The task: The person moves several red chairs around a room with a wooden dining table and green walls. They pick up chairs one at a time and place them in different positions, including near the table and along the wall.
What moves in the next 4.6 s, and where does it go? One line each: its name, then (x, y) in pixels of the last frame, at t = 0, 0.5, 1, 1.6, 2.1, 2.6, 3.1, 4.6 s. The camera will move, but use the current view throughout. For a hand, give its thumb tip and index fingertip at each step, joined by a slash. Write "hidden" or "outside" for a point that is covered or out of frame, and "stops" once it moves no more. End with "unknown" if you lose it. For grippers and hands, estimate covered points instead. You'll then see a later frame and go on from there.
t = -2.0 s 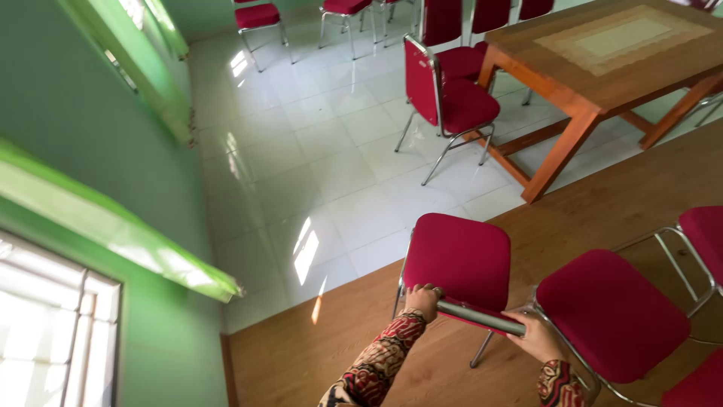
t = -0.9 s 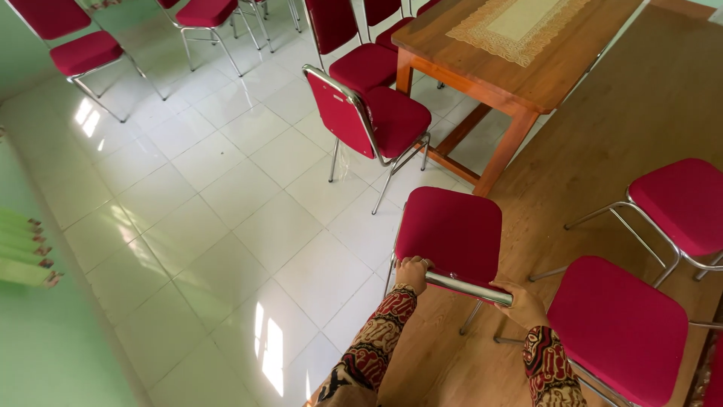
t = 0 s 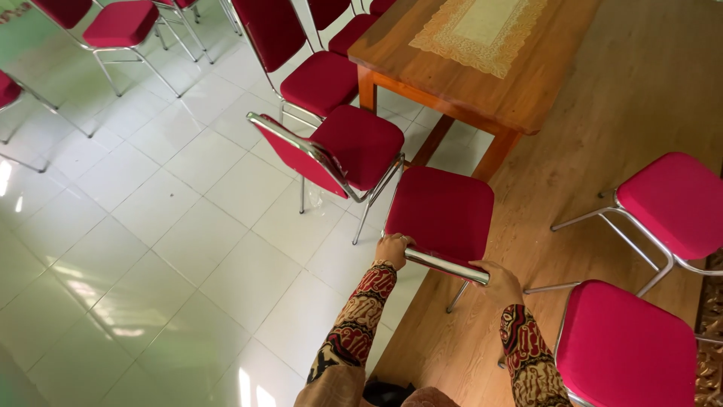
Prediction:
red padded chair with chrome frame: (438, 220) (444, 211) (448, 206) (448, 206) (448, 201) (448, 201) (456, 204) (456, 204)
left hand: (400, 253)/(413, 243) (398, 238)/(414, 229) (397, 229)/(413, 221) (401, 228)/(414, 222) (399, 224)/(413, 217) (403, 214)/(414, 203) (393, 272)/(399, 244) (580, 280)/(593, 266)
right hand: (473, 282)/(472, 261) (470, 270)/(468, 251) (467, 264)/(466, 246) (466, 264)/(467, 246) (465, 261)/(466, 243) (468, 258)/(473, 241) (462, 303)/(482, 274) (666, 328)/(700, 317)

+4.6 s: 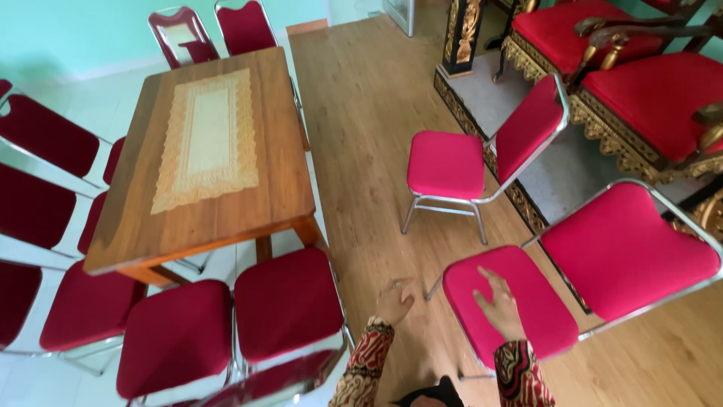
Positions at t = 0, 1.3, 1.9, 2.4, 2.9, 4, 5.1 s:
red padded chair with chrome frame: (454, 164) (454, 164) (454, 164) (464, 175) (459, 168) (422, 191) (395, 185)
left hand: (412, 297)/(411, 278) (475, 180)/(479, 173) (546, 187)/(550, 177) (564, 203)/(538, 175) (559, 169)/(543, 156) (504, 195)/(491, 181) (457, 147)/(444, 141)
right hand: (475, 291)/(482, 266) (527, 195)/(537, 182) (574, 167)/(574, 155) (542, 157)/(533, 152) (535, 135)/(525, 132) (496, 174)/(487, 171) (436, 123)/(435, 124)

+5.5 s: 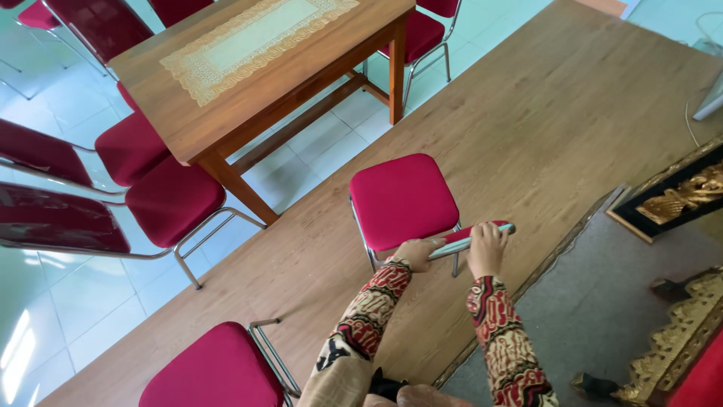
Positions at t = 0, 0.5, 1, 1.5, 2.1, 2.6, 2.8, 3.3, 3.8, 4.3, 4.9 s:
red padded chair with chrome frame: (407, 208) (412, 195) (424, 148) (424, 130) (440, 96) (441, 89) (438, 86) (439, 76) (442, 84) (449, 92) (428, 99)
left hand: (428, 261)/(445, 241) (429, 251)/(426, 239) (450, 188)/(447, 176) (461, 167)/(459, 157) (482, 121)/(479, 111) (485, 107)/(482, 96) (482, 106)/(479, 96) (485, 93)/(481, 81) (479, 102)/(473, 83) (458, 183)/(439, 172) (414, 247)/(397, 243)
right hand: (476, 240)/(473, 233) (469, 244)/(466, 234) (489, 183)/(487, 170) (495, 162)/(495, 149) (509, 114)/(508, 101) (509, 99)/(506, 87) (507, 97)/(504, 84) (507, 82)/(503, 74) (501, 87)/(501, 74) (513, 82)/(512, 62) (423, 184)/(406, 164)

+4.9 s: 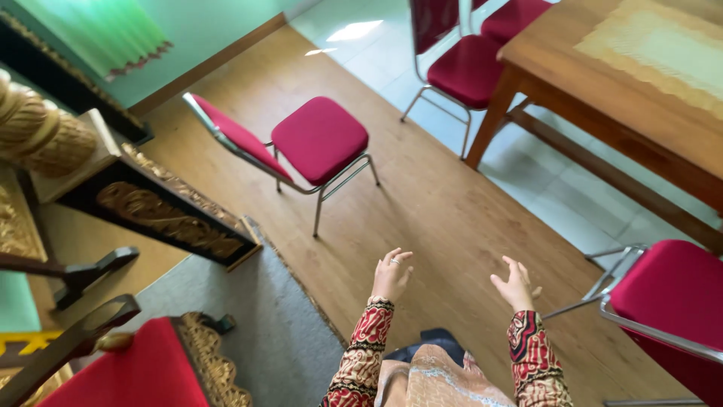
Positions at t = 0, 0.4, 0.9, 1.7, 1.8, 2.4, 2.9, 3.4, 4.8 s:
red padded chair with chrome frame: (313, 141) (313, 141) (313, 141) (306, 137) (306, 139) (311, 134) (330, 133) (358, 175) (485, 233)
left hand: (411, 269)/(409, 253) (351, 241)/(348, 228) (294, 190)/(289, 182) (259, 148)/(245, 136) (262, 151)/(251, 138) (261, 143)/(253, 136) (319, 175)/(320, 159) (374, 229)/(382, 214) (448, 287)/(473, 294)
right hand: (486, 273)/(503, 252) (429, 235)/(439, 213) (348, 189)/(346, 171) (259, 178)/(257, 150) (266, 178)/(264, 151) (282, 174)/(275, 155) (358, 179)/(341, 163) (419, 217)/(404, 209) (487, 322)/(493, 304)

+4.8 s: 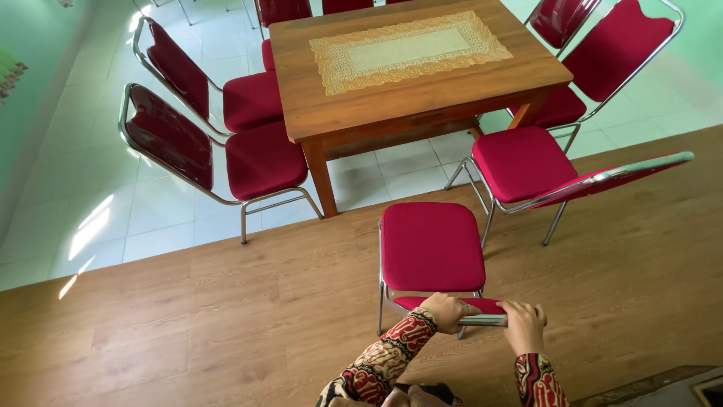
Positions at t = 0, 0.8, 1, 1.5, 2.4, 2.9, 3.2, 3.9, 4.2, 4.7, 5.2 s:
red padded chair with chrome frame: (433, 253) (420, 218) (419, 210) (418, 202) (412, 196) (415, 189) (424, 192) (444, 193) (459, 196) (478, 195) (478, 195)
left hand: (461, 325)/(480, 310) (416, 270)/(416, 257) (419, 262)/(419, 248) (430, 253)/(431, 241) (445, 245)/(446, 233) (454, 241)/(457, 228) (455, 240)/(459, 227) (446, 240)/(450, 225) (434, 238)/(432, 221) (529, 241)/(512, 217) (679, 242)/(683, 221)
right hand: (509, 319)/(497, 302) (461, 267)/(453, 256) (462, 256)/(456, 246) (466, 241)/(464, 234) (488, 232)/(477, 225) (495, 223)/(484, 215) (496, 220)/(487, 215) (490, 228)/(478, 215) (499, 255)/(492, 226) (647, 299)/(654, 273) outside

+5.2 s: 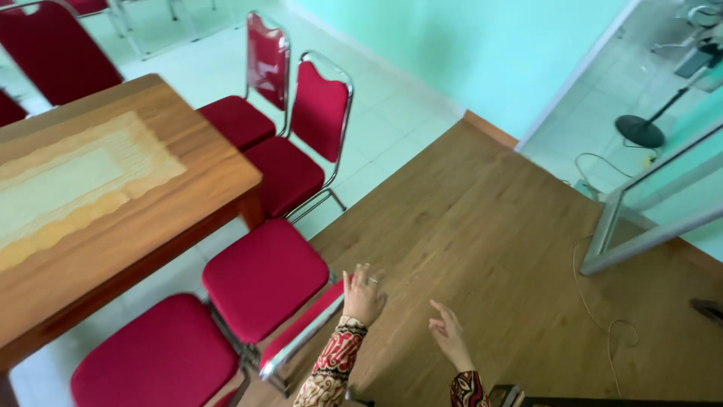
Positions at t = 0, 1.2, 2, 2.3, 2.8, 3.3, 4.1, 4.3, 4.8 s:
left hand: (383, 294)/(381, 271) (407, 147)/(402, 141) (393, 65)/(389, 62) (367, 43)/(362, 40) (375, 4)/outside outside outside outside outside
right hand: (431, 322)/(434, 299) (452, 159)/(449, 146) (420, 58)/(415, 49) (393, 37)/(386, 28) outside outside outside outside outside

